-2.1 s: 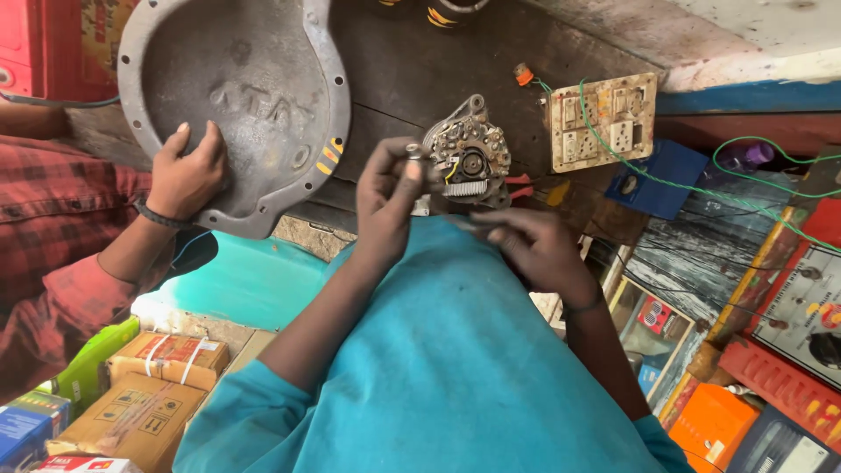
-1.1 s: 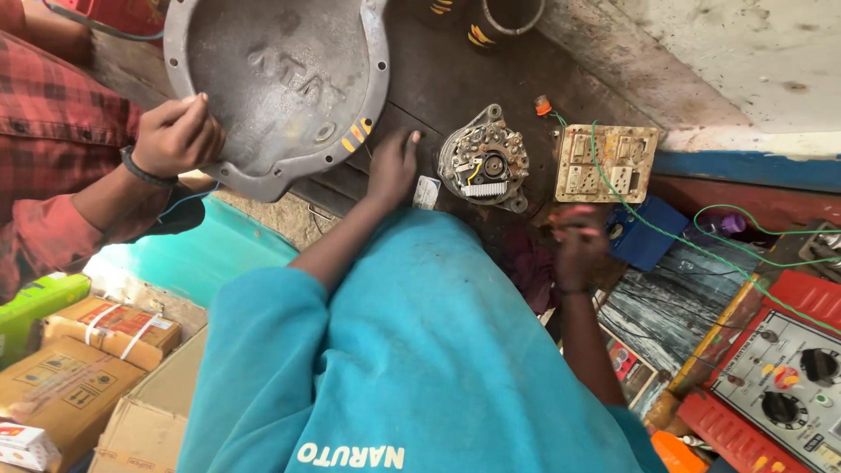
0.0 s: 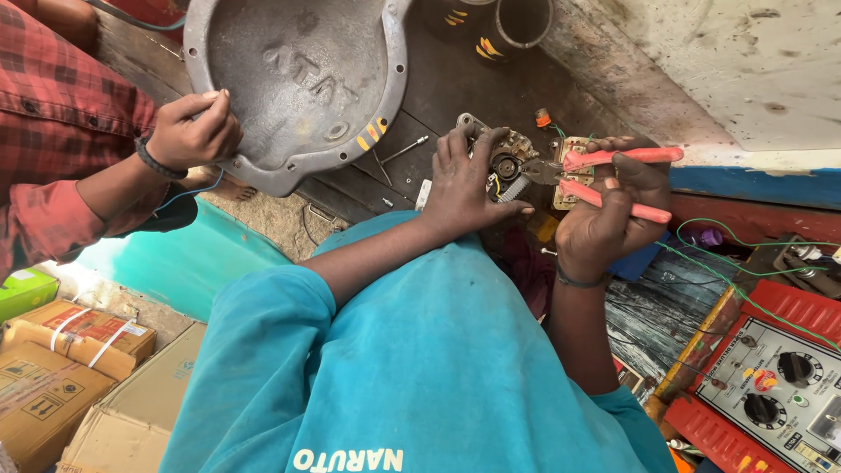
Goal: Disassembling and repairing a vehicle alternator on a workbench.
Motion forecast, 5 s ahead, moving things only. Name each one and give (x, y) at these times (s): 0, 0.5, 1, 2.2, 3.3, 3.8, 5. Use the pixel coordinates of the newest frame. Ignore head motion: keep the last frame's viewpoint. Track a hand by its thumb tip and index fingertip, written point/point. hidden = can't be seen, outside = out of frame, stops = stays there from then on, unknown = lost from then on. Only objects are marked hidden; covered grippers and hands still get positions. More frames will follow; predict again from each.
vehicle alternator: (501, 164) (501, 165) (502, 162) (506, 153) (530, 117) (531, 157) (517, 158)
red-handled pliers: (589, 177) (587, 171) (581, 163) (654, 187) (543, 239) (536, 225) (511, 201)
left hand: (529, 210)/(503, 128) (532, 215)/(499, 130) (536, 213)/(493, 130) (510, 206)/(510, 132) (539, 182)/(552, 161) (519, 209)/(512, 117) (513, 194)/(491, 132)
right hand: (609, 184)/(620, 160) (639, 167)/(643, 154) (649, 145)/(668, 122) (761, 199)/(713, 182) (571, 244)/(532, 241) (539, 250)/(527, 235) (519, 219)/(463, 212)

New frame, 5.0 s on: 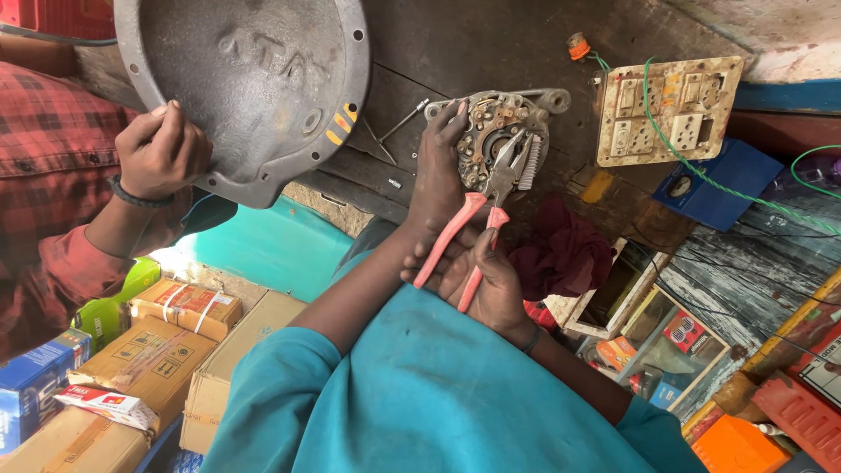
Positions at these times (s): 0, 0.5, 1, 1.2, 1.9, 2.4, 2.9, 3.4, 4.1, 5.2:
red-handled pliers: (484, 210) (482, 206) (490, 209) (496, 213) (492, 206) (494, 210) (571, 232) (507, 236) (496, 217) (526, 230)
left hand: (503, 182)/(462, 114) (503, 173)/(459, 114) (504, 183)/(466, 105) (497, 197)/(477, 94) (500, 164)/(460, 110) (504, 179)/(456, 107) (482, 205)/(498, 101) (514, 198)/(450, 122) (518, 196)/(456, 118) (486, 204)/(481, 98)
right hand: (493, 232)/(432, 225) (475, 216)/(441, 236) (474, 224)/(452, 244) (487, 227)/(462, 252) (493, 216)/(446, 234) (492, 217)/(462, 248) (567, 253)/(538, 269) (507, 259)/(467, 256) (496, 231)/(447, 246) (519, 244)/(501, 277)

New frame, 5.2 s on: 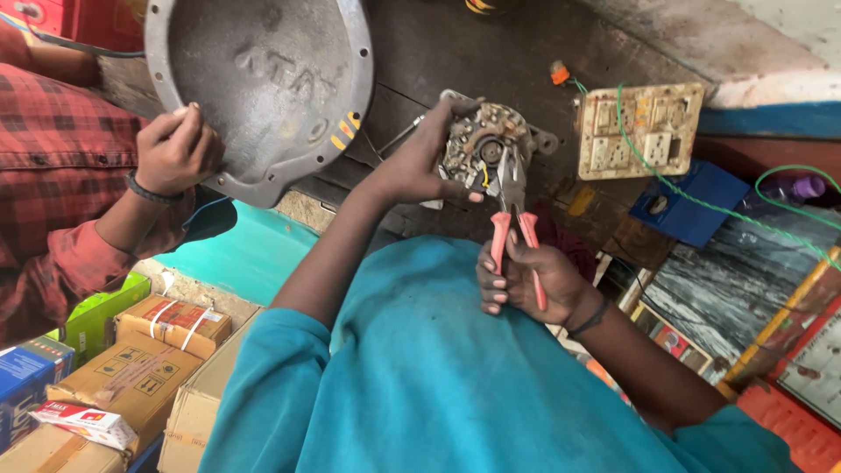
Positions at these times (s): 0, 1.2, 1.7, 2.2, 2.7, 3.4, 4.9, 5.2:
vehicle alternator: (488, 148) (488, 136) (479, 127) (480, 131) (475, 130) (474, 130) (465, 136) (482, 133)
red-handled pliers: (514, 221) (490, 201) (500, 204) (489, 196) (483, 195) (499, 203) (505, 204) (488, 200)
left hand: (477, 200)/(472, 103) (509, 175)/(451, 118) (477, 183)/(468, 87) (493, 172)/(437, 108) (494, 179)/(446, 119) (469, 181)/(460, 89) (455, 189)/(442, 88) (491, 188)/(445, 112)
right hand: (507, 233)/(492, 266) (487, 207)/(461, 239) (497, 209)/(482, 249) (488, 200)/(470, 237) (481, 201)/(461, 239) (494, 210)/(483, 246) (503, 218)/(495, 254) (482, 213)/(465, 246)

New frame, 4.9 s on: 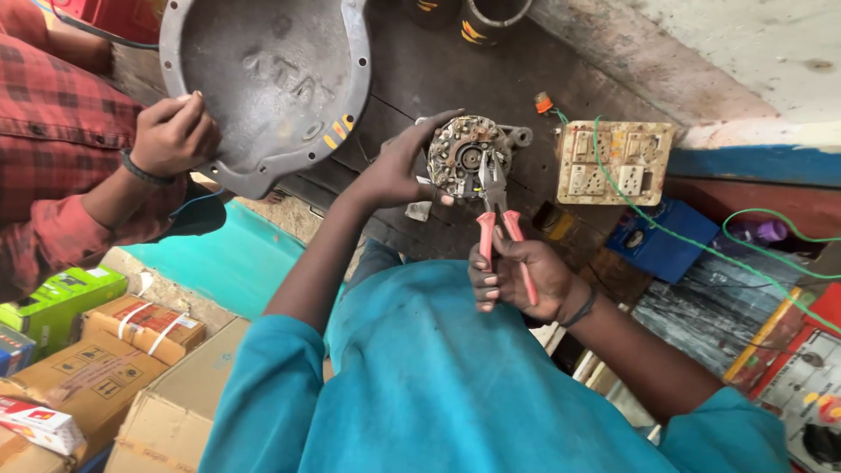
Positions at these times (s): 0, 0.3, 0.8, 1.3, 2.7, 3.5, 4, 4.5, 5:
vehicle alternator: (468, 156) (484, 156) (466, 164) (465, 156) (473, 152) (468, 153) (451, 139) (448, 144) (468, 159)
red-handled pliers: (498, 221) (483, 214) (497, 226) (514, 209) (532, 171) (523, 233) (518, 209) (539, 176) (533, 176)
left hand: (453, 204)/(453, 111) (487, 207)/(452, 132) (449, 213)/(452, 120) (451, 206)/(446, 114) (475, 161)/(476, 153) (469, 178)/(473, 135) (489, 201)/(495, 169) (504, 201)/(507, 154) (492, 209)/(478, 118)
right hand: (495, 233)/(484, 267) (476, 226)/(457, 255) (493, 242)/(484, 273) (515, 221)/(512, 255) (515, 184)/(518, 172) (515, 259)/(495, 239) (571, 285)/(551, 219) (617, 161)/(597, 135) (599, 194)/(580, 127)

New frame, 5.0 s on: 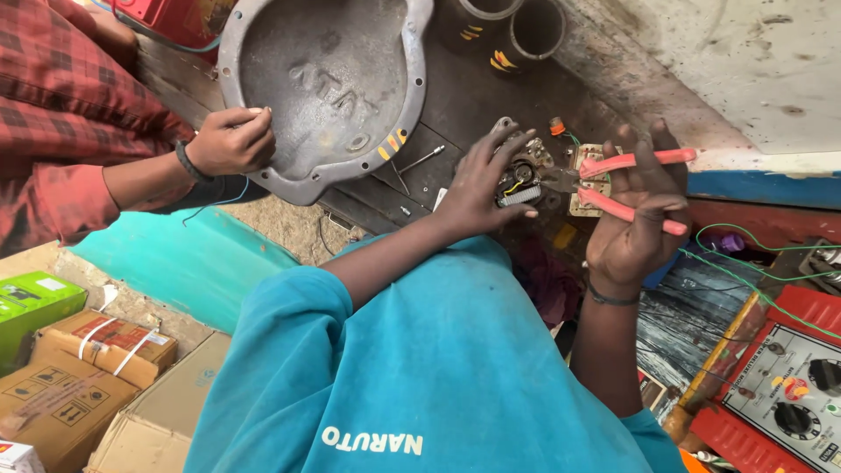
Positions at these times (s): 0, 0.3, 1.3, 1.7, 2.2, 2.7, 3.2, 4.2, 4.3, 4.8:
red-handled pliers: (605, 184) (598, 184) (595, 178) (594, 183) (570, 189) (565, 166) (583, 153) (566, 159) (563, 157) (584, 156)
left hand: (532, 216)/(527, 134) (531, 211)/(527, 134) (531, 209)/(538, 166) (529, 218)/(533, 144) (506, 165)/(494, 135) (500, 113)/(498, 100) (513, 110)/(513, 103) (467, 180)/(447, 144) (482, 192)/(454, 150) (498, 120)/(501, 105)
right hand: (674, 198)/(646, 143) (670, 199)/(638, 154) (692, 183)/(673, 161) (682, 171)/(646, 167) (627, 195)/(601, 177) (588, 169)/(580, 137) (618, 140)/(611, 124) (577, 160)/(572, 131) (576, 157)/(571, 127) (609, 142)/(601, 124)

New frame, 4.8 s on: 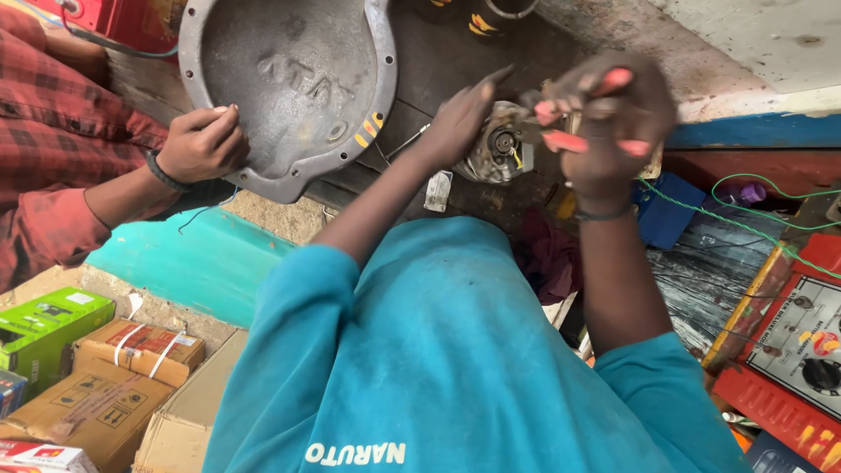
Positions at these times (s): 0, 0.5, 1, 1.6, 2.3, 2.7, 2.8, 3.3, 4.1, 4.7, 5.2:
vehicle alternator: (497, 142) (489, 139) (496, 139) (486, 136) (509, 131) (509, 131) (509, 131) (509, 131) (526, 125) (509, 141) (509, 141)
red-handled pliers: (566, 126) (539, 162) (579, 157) (605, 127) (630, 176) (628, 177) (629, 176) (642, 202) (558, 181) (555, 175) (564, 194)
left hand: (486, 91)/(491, 74) (418, 151)/(428, 139) (422, 138)/(428, 121) (413, 143)/(431, 126) (503, 185)/(512, 179) (507, 183)/(512, 177) (507, 183)/(511, 177) (354, 110)/(347, 110) (525, 144)/(527, 119) (467, 139)/(458, 129) (481, 124)/(477, 117)
right hand: (590, 109)/(585, 89) (556, 173)/(555, 142) (619, 139)/(614, 128) (675, 122)/(658, 110) (778, 161)/(736, 150) (769, 175)/(712, 179) (771, 180)/(722, 168) (774, 220)/(732, 179) (547, 172)/(550, 178) (532, 171)/(541, 165) (562, 182)/(560, 176)

